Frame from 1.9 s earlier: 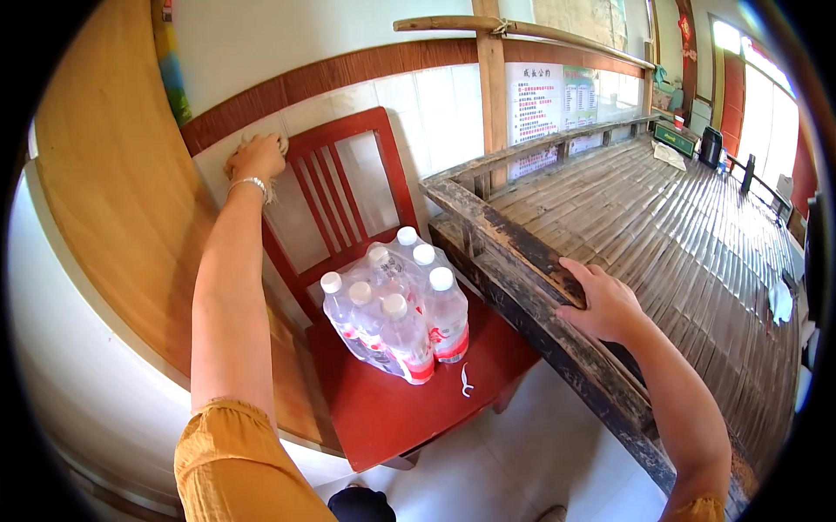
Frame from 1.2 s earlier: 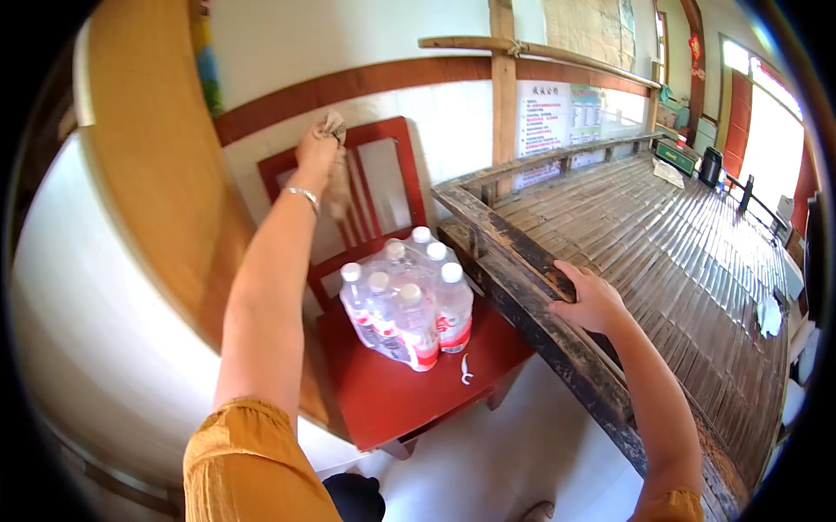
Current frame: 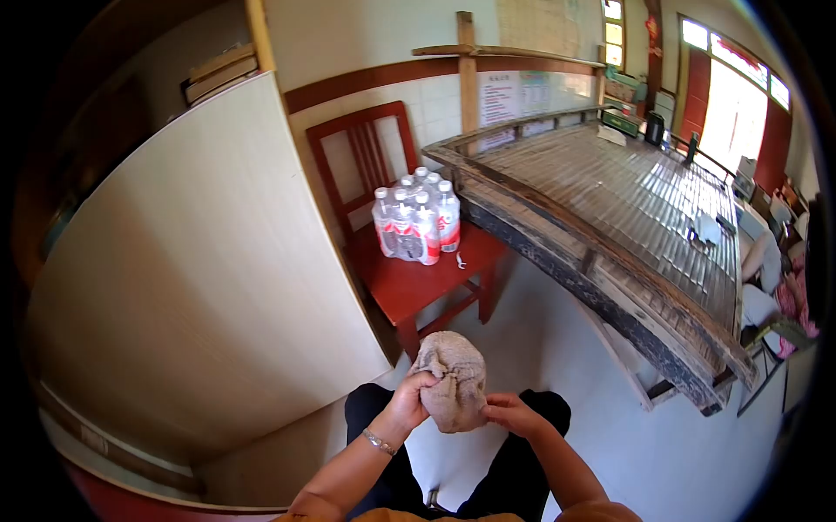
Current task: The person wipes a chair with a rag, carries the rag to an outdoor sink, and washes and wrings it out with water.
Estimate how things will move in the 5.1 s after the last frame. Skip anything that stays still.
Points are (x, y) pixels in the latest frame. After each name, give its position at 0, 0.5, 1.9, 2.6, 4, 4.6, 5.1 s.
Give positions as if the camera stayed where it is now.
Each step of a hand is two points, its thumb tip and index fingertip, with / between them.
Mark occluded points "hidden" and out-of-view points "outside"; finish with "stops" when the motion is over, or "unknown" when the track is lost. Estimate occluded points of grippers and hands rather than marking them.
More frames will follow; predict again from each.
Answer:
beige rag: (452, 378) (476, 388) (485, 392) (480, 390) (487, 393) stops
left hand: (435, 380)/(446, 357) (454, 387)/(457, 378) (483, 365)/(485, 374) (474, 369)/(477, 375) (673, 445)/(720, 266) (657, 450)/(706, 289) (635, 442)/(685, 301)
right hand: (484, 409)/(470, 402) (515, 372)/(494, 370) (510, 375)/(487, 378) (505, 373)/(481, 379) (511, 375)/(487, 380) stops

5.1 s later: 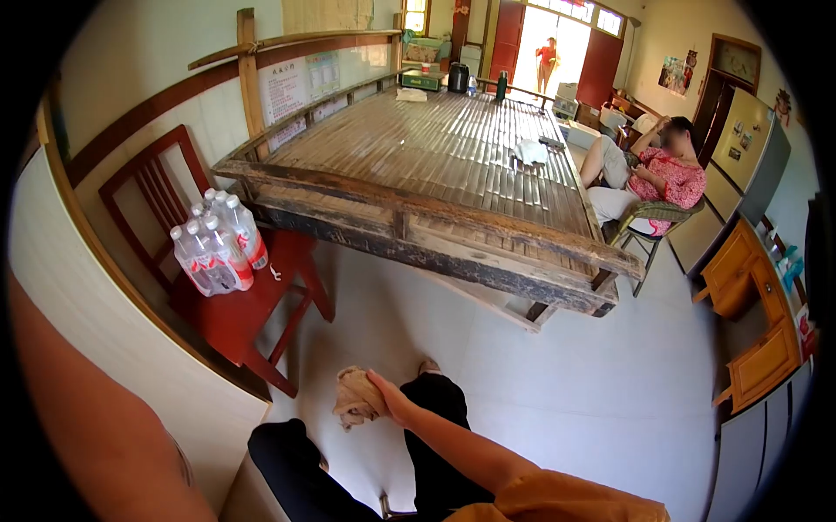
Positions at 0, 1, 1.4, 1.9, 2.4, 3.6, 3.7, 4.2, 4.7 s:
left hand: outside/(409, 299) (382, 499)/(377, 356) (331, 516)/(286, 395) (512, 516)/(515, 454) outside unknown

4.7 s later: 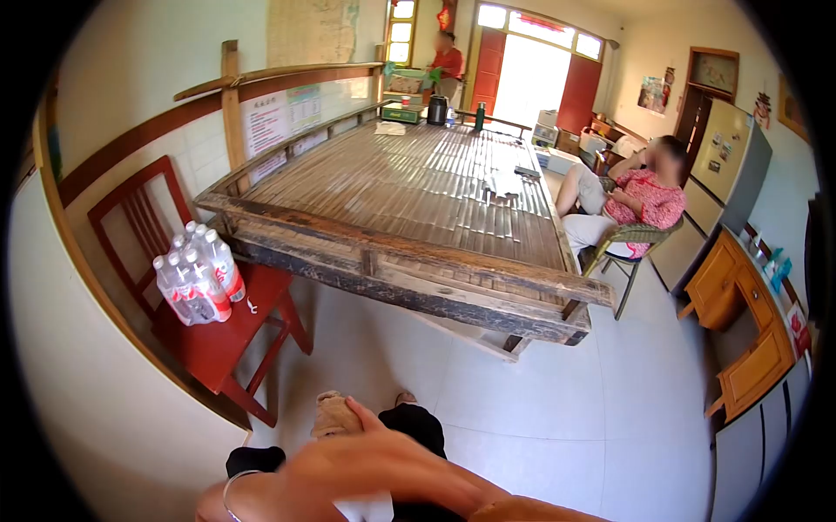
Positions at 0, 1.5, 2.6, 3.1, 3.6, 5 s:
beige rag: (333, 416) (399, 478) (453, 405) (521, 426) (609, 442) (767, 257)
left hand: outside/(456, 477) (360, 444)/(405, 444) (468, 412)/(466, 376) (444, 404)/(442, 378) (587, 355)/(577, 346) (755, 239)/(753, 243)
right hand: (347, 399)/(328, 408) (405, 445)/(392, 455) (456, 397)/(437, 398) (439, 387)/(418, 387) (634, 429)/(608, 427) (778, 259)/(769, 255)

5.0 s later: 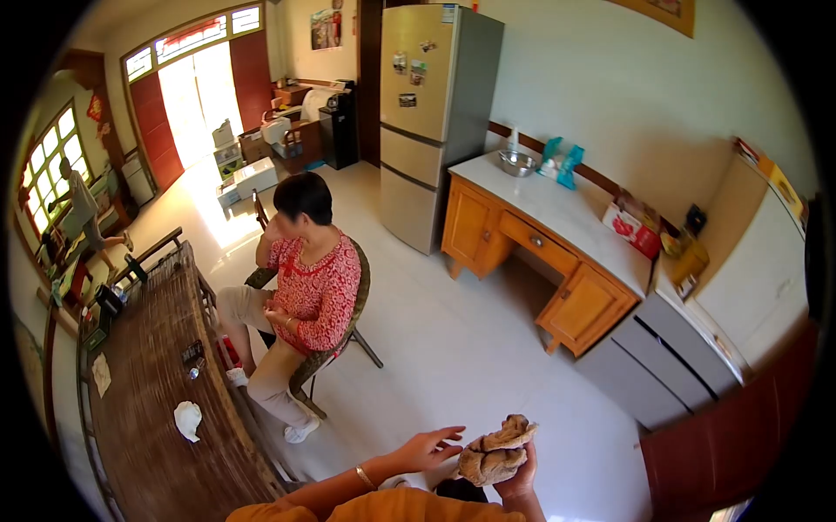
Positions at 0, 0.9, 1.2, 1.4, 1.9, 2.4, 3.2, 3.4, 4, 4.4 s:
beige rag: (496, 453) (503, 274) (447, 211) (415, 187) (382, 154) (336, 137) (279, 121) (269, 116) (228, 127) (206, 137)
left hand: (458, 449)/(463, 429) (486, 271)/(486, 269) (433, 211)/(432, 203) (403, 189)/(399, 180) (375, 155)/(371, 152) (334, 137)/(327, 138) (275, 123)/(274, 123) (264, 121)/(263, 121) (226, 128)/(223, 131) (205, 137)/(202, 141)
right hand: (531, 433)/(510, 421) (522, 265)/(503, 265) (464, 201)/(449, 201) (429, 176)/(414, 178) (390, 147)/(379, 149) (341, 132)/(333, 137) (283, 117)/(277, 120) (272, 110)/(266, 113) (229, 123)/(224, 128) (207, 133)/(203, 138)

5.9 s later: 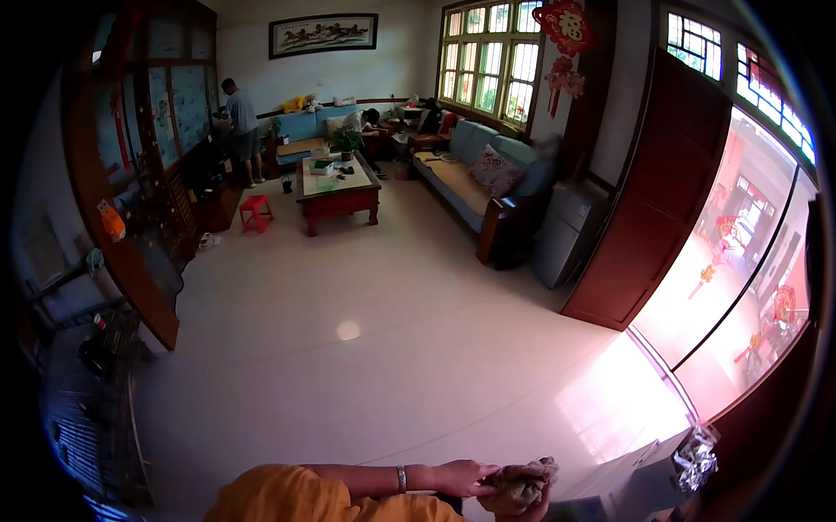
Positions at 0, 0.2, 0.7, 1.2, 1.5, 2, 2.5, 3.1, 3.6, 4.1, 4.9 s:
beige rag: (519, 488) (584, 444) (634, 371) (672, 326) (696, 320) (713, 324) (731, 310) (739, 302) (751, 310) (737, 339) (726, 319)
mesh door curtain panel with fan pattern: (712, 241) (712, 241) (712, 241) (712, 241) (712, 241) (712, 241) (712, 241) (738, 244) (700, 242) (679, 272) hidden
mesh door curtain panel with fan pattern: (760, 320) (760, 320) (760, 320) (760, 320) (760, 320) (760, 320) (760, 320) (760, 320) (769, 325) (741, 352) hidden
left hand: (495, 492)/(500, 474) (561, 450)/(564, 434) (619, 377)/(616, 369) (663, 330)/(660, 330) (689, 323)/(686, 322) (698, 311)/(697, 308) (730, 283)/(730, 283) (749, 287)/(751, 284) (721, 246)/(721, 240) (693, 277)/(689, 275) (698, 283)/(695, 285)
right hand: (552, 479)/(546, 467) (611, 433)/(600, 422) (653, 361)/(643, 358) (686, 322)/(680, 318) (704, 316)/(701, 313) (724, 325)/(718, 321) (740, 313)/(736, 310) (746, 304)/(741, 302) (758, 310)/(755, 309) (742, 340)/(738, 338) (729, 317)/(726, 317)

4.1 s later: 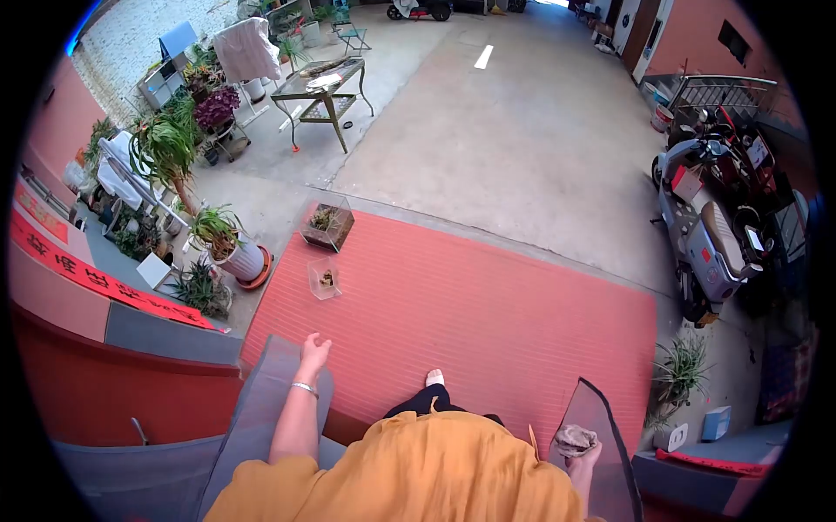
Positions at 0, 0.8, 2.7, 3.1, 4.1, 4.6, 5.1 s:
beige rag: (575, 441) (569, 226) hidden (452, 32) (419, 13) (408, 7) hidden
left hand: (330, 340)/(318, 334) (416, 225)/(413, 233) unknown
right hand: (597, 437)/(585, 426) (578, 212)/(571, 213) unknown

